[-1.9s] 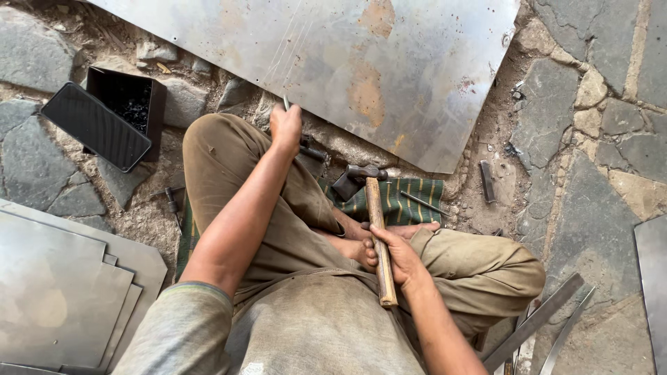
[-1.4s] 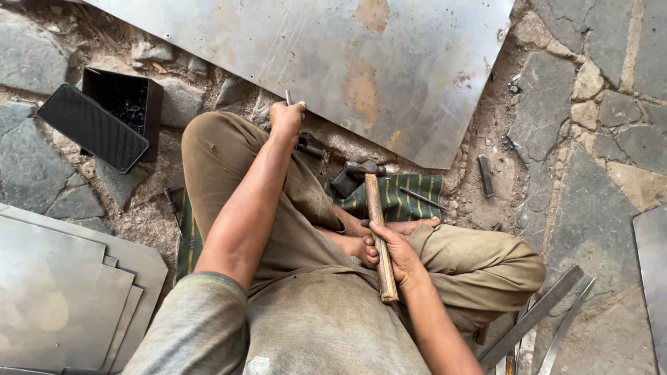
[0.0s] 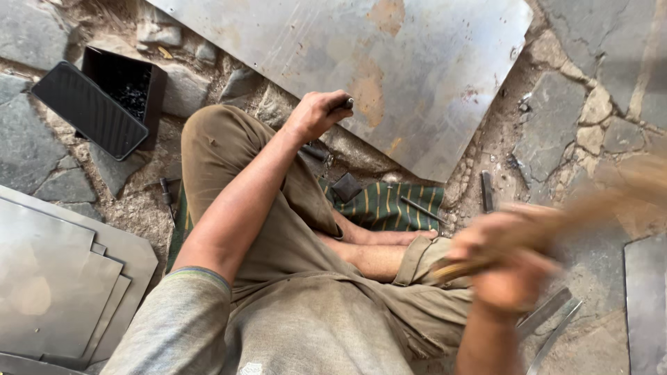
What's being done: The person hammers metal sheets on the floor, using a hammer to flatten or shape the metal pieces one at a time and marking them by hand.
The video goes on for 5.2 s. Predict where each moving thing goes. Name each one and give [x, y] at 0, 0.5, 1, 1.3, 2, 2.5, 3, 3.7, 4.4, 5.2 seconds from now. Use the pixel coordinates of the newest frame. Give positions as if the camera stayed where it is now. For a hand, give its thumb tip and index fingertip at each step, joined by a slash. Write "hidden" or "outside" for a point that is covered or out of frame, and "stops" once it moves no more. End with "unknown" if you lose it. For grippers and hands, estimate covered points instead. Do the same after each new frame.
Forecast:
ball-peen hammer with wooden handle: [584, 214] [413, 153] [515, 154] [434, 128] [449, 138] [398, 139] [403, 141] [416, 143] [393, 123] [404, 141]
thin steel punch: [345, 104] [323, 78] [304, 96] [311, 87] [286, 54] [329, 67] [317, 53] [308, 36] [341, 69] [323, 57]
large rust-stained metal sheet: [375, 57] [375, 57] [369, 43] [380, 36] [380, 35] [394, 46] [391, 56] [399, 64] [394, 55] [384, 54]
left hand: [350, 111]/[344, 102] [326, 78]/[325, 75] [324, 94]/[315, 95] [331, 89]/[323, 92] [312, 52]/[297, 62] [347, 72]/[332, 72] [336, 59]/[323, 56] [328, 51]/[313, 50] [360, 78]/[338, 73] [342, 70]/[322, 65]
right hand: [544, 257]/[532, 221] [415, 197]/[404, 198] [468, 223]/[455, 200] [396, 158]/[403, 151] [434, 176]/[427, 174] [409, 168]/[407, 182] [410, 166]/[414, 176] [417, 176]/[415, 183] [397, 155]/[400, 168] [404, 172]/[407, 183]

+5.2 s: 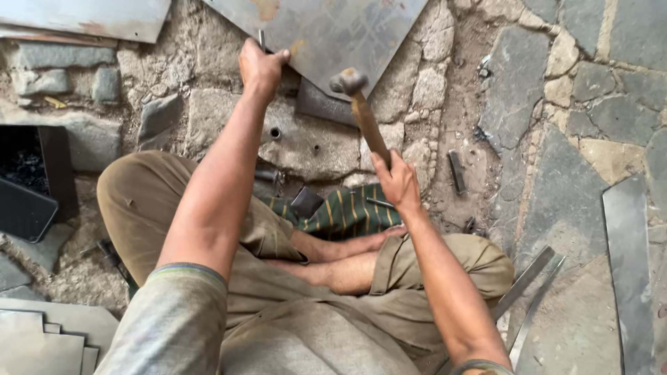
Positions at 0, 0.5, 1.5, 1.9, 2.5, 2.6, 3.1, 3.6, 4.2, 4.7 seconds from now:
ball-peen hammer with wooden handle: [368, 124] [395, 137] [383, 224] stops
thin steel punch: [263, 44] [258, 45] [244, 115] hidden hidden hidden [201, 126] [225, 150] [78, 46] [47, 30]
large rust-stained metal sheet: [323, 31] [314, 27] [296, 19] [244, 17] outside outside [213, 23] [199, 52] [202, 10] [212, 22]
left hand: [287, 54]/[263, 52] [284, 56]/[264, 53] [262, 101]/[262, 113] [173, 64]/[175, 68] [211, 81]/[212, 91] [225, 90]/[226, 101] [215, 116]/[221, 124] [238, 134]/[236, 159] [100, 37]/[100, 46] [65, 20]/[73, 34]
right hand: [375, 157]/[382, 165] [398, 165]/[402, 172] [451, 178]/[445, 177] [367, 131]/[365, 127] [406, 132]/[408, 120] [438, 132]/[439, 121] [441, 178]/[441, 179] [444, 181]/[439, 170] [330, 105]/[328, 108] [325, 105]/[326, 108]

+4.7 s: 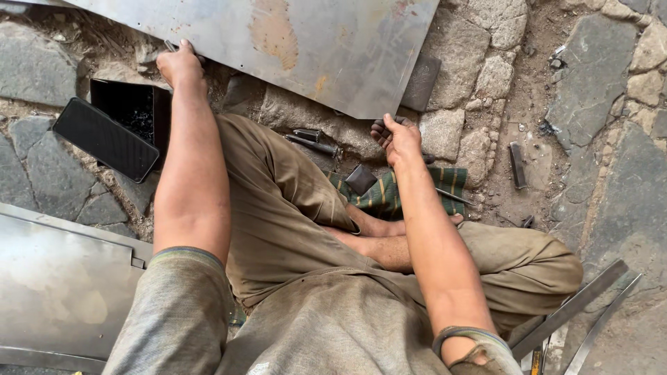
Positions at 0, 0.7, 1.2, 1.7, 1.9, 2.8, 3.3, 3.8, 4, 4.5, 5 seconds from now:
ball-peen hammer with wooden handle: [425, 159] [434, 225] [476, 189] [411, 154] [442, 169] [403, 124] [414, 208] [392, 269] stops
thin steel punch: [172, 49] [328, 85] [357, 97] [345, 95] [305, 84] [319, 93] [327, 92] [260, 154] [273, 185] [298, 147] [318, 118]
large rust-stained metal sheet: [292, 36] [301, 45] [301, 45] [301, 45] [301, 45] [294, 29] outside outside [248, 55] [385, 27] [393, 3]
left hand: [185, 41]/[189, 52] [334, 76]/[322, 76] [363, 107]/[356, 98] [356, 98]/[351, 93] [316, 89]/[312, 82] [340, 90]/[330, 92] [345, 82]/[342, 91] [275, 135]/[272, 141] [287, 166]/[285, 177] [311, 98]/[313, 111] [332, 106]/[329, 112]
right hand: [388, 115]/[388, 118] [416, 222]/[446, 200] [468, 230]/[473, 209] [423, 178]/[422, 182] [441, 192]/[435, 198] [422, 158]/[426, 166] [428, 210]/[424, 226] [501, 95]/[455, 104] [478, 107]/[469, 105] [533, 148]/[532, 131] [435, 196]/[443, 191]

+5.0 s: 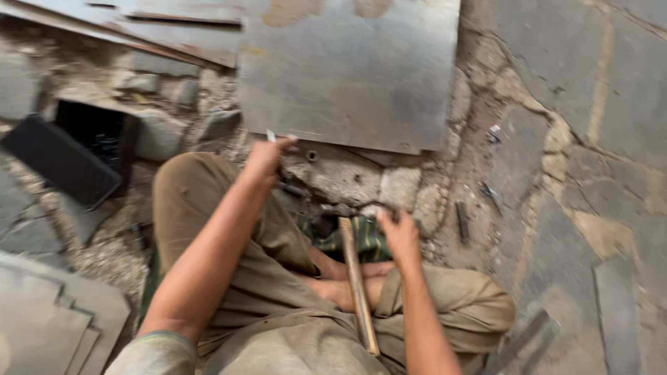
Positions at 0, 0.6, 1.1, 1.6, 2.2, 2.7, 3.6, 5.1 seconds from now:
ball-peen hammer with wooden handle: [353, 271] [396, 193] [373, 153] [357, 139] [352, 151] [426, 163] [337, 123] [385, 226]
thin steel punch: [273, 142] [222, 105] [268, 108] [274, 105] [271, 105] [283, 92] [305, 67] [264, 82]
large rust-stained metal sheet: [349, 57] [258, 50] [262, 63] [265, 58] [266, 56] [325, 23] [388, 48] [365, 64]
left hand: [287, 133]/[283, 138] [246, 103]/[224, 105] [287, 110]/[264, 113] [291, 106]/[264, 108] [290, 107]/[264, 109] [330, 107]/[323, 105] [322, 87]/[306, 78] [280, 96]/[265, 87]
right hand: [376, 215]/[381, 212] [377, 209]/[402, 182] [374, 177]/[383, 156] [356, 167]/[369, 144] [351, 172]/[356, 153] [417, 186]/[436, 163] [349, 157]/[354, 132] [388, 216]/[383, 218]

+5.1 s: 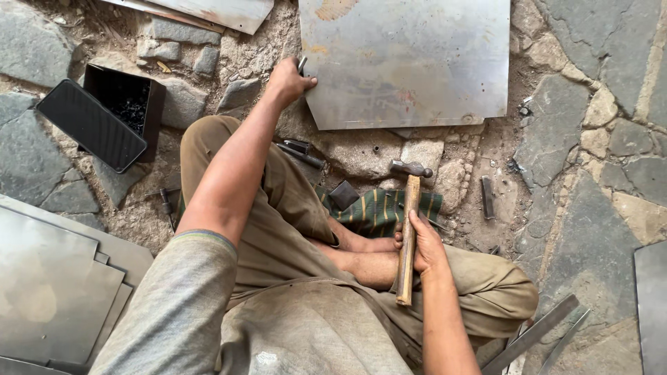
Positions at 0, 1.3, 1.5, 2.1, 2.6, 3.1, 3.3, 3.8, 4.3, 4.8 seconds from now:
ball-peen hammer with wooden handle: [410, 219] [413, 218] [414, 209] [593, 290] [433, 178] [600, 221] [414, 146] [423, 210] [415, 224] [415, 220]
thin steel punch: [301, 68] [327, 96] [329, 99] [349, 116] [299, 88] [339, 90] [346, 85] [289, 74] [219, 84] [219, 81]
large rust-stained metal sheet: [404, 54] [403, 53] [403, 53] [403, 53] [403, 53] [422, 37] [439, 35] [391, 41] [343, 65] [342, 64]
left hand: [316, 83]/[301, 74] [333, 96]/[325, 92] [339, 96]/[328, 91] [353, 122]/[351, 118] [315, 92]/[307, 98] [354, 102]/[336, 101] [362, 96]/[341, 90] [309, 87]/[295, 81] [236, 95]/[225, 94] [236, 95]/[220, 94]
right hand: [413, 211]/[408, 213] [402, 235]/[403, 238] [400, 237]/[401, 234] [493, 241]/[481, 209] [426, 209]/[417, 217] [514, 223]/[507, 191] [416, 174]/[419, 164] [429, 215]/[412, 228] [423, 223]/[405, 234] [422, 222]/[404, 233]

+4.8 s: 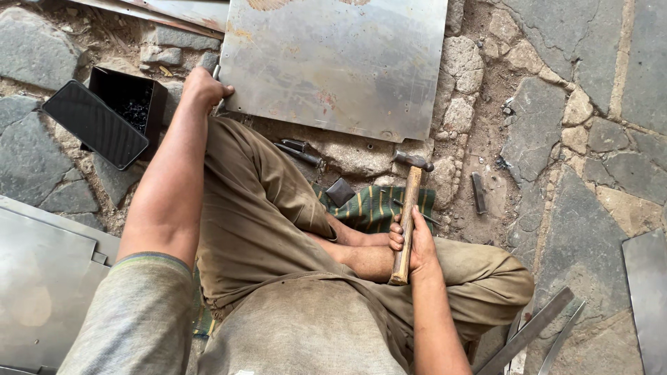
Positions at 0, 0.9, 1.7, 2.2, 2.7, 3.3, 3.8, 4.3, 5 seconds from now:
ball-peen hammer with wooden handle: [409, 206] [513, 169] [411, 166] [565, 189] [416, 148] [422, 200] [422, 199] [424, 203] [556, 212]
thin steel punch: [216, 77] [324, 99] [278, 124] [305, 111] [296, 104] [270, 106] [269, 106] [259, 107] [319, 105]
large rust-stained metal sheet: [333, 58] [327, 59] [327, 59] [345, 49] [341, 43] [281, 53] [281, 56] [282, 54] [278, 66]
left hand: [232, 91]/[217, 90] [333, 104]/[321, 96] [289, 108]/[286, 110] [317, 108]/[309, 120] [316, 102]/[314, 108] [286, 105]/[275, 108] [286, 109]/[279, 108] [274, 103]/[266, 100] [330, 109]/[317, 103]
right hand: [416, 208]/[399, 219] [483, 230]/[460, 219] [403, 196]/[396, 200] [495, 198]/[492, 170] [408, 176]/[400, 186] [425, 204]/[408, 216] [427, 206]/[409, 217] [429, 208]/[411, 220] [518, 238]/[496, 211]

